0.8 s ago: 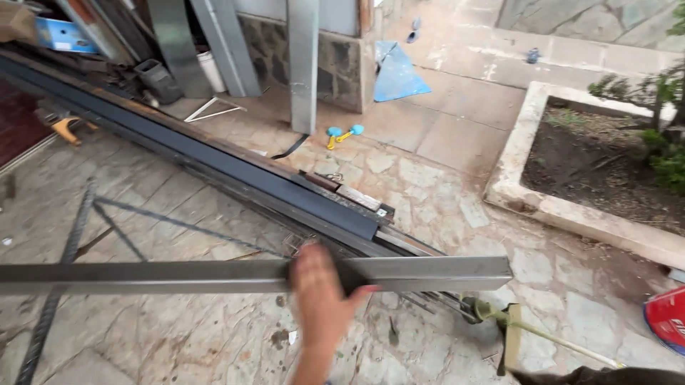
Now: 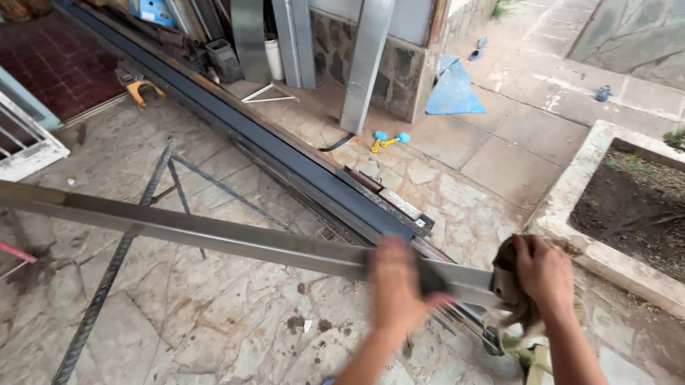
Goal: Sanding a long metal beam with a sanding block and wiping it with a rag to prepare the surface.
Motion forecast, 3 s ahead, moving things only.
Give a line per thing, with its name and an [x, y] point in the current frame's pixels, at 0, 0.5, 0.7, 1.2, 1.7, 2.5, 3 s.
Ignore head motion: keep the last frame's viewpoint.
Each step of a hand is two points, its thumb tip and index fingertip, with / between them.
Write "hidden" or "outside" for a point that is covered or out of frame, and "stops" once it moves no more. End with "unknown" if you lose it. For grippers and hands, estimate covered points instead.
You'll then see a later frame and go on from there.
dark sandpaper sheet: [409, 273] [411, 283] [312, 249] [299, 235] [276, 243] [316, 248] [291, 252]
left hand: [463, 308]/[412, 248] [444, 319]/[400, 249] [370, 268]/[316, 227] [344, 238]/[299, 212] [301, 226]/[275, 219] [359, 256]/[321, 206] [336, 257]/[291, 216]
right hand: [519, 240]/[521, 247] [531, 240]/[532, 251] [534, 241]/[536, 260] [534, 237]/[536, 256] [536, 240]/[536, 265] [535, 239]/[532, 258] [533, 241]/[532, 254]

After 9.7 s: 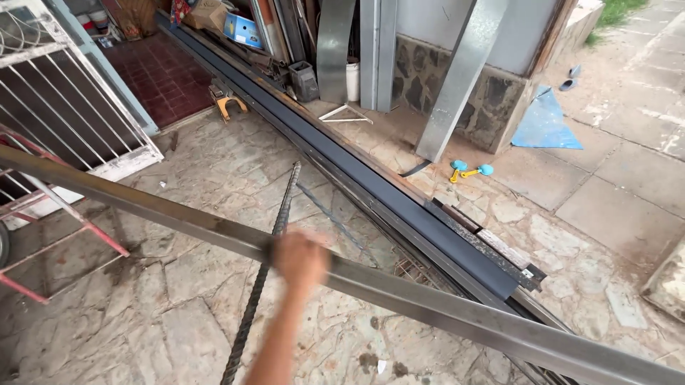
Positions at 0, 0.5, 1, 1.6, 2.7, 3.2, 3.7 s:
dark sandpaper sheet: [301, 255] [285, 251] [277, 253] [266, 246] hidden hidden [286, 253]
olive-brown rag: hidden hidden outside [366, 294] outside outside outside
left hand: [317, 247]/[310, 244] [310, 236]/[283, 220] [305, 235]/[290, 226] [292, 232]/[283, 223] unknown

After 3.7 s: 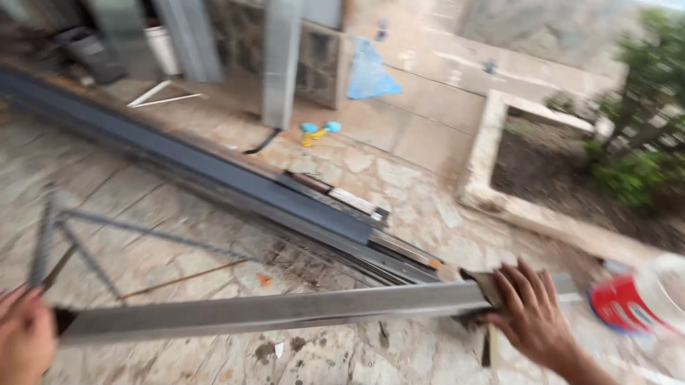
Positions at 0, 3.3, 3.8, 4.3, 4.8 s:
dark sandpaper sheet: [51, 320] outside [84, 330] [177, 330] [259, 318]
olive-brown rag: [490, 308] hidden hidden [436, 322] [464, 291]
left hand: [41, 301]/[41, 294] outside [138, 295]/[68, 269] [231, 310]/[189, 279] [317, 332]/[268, 270]

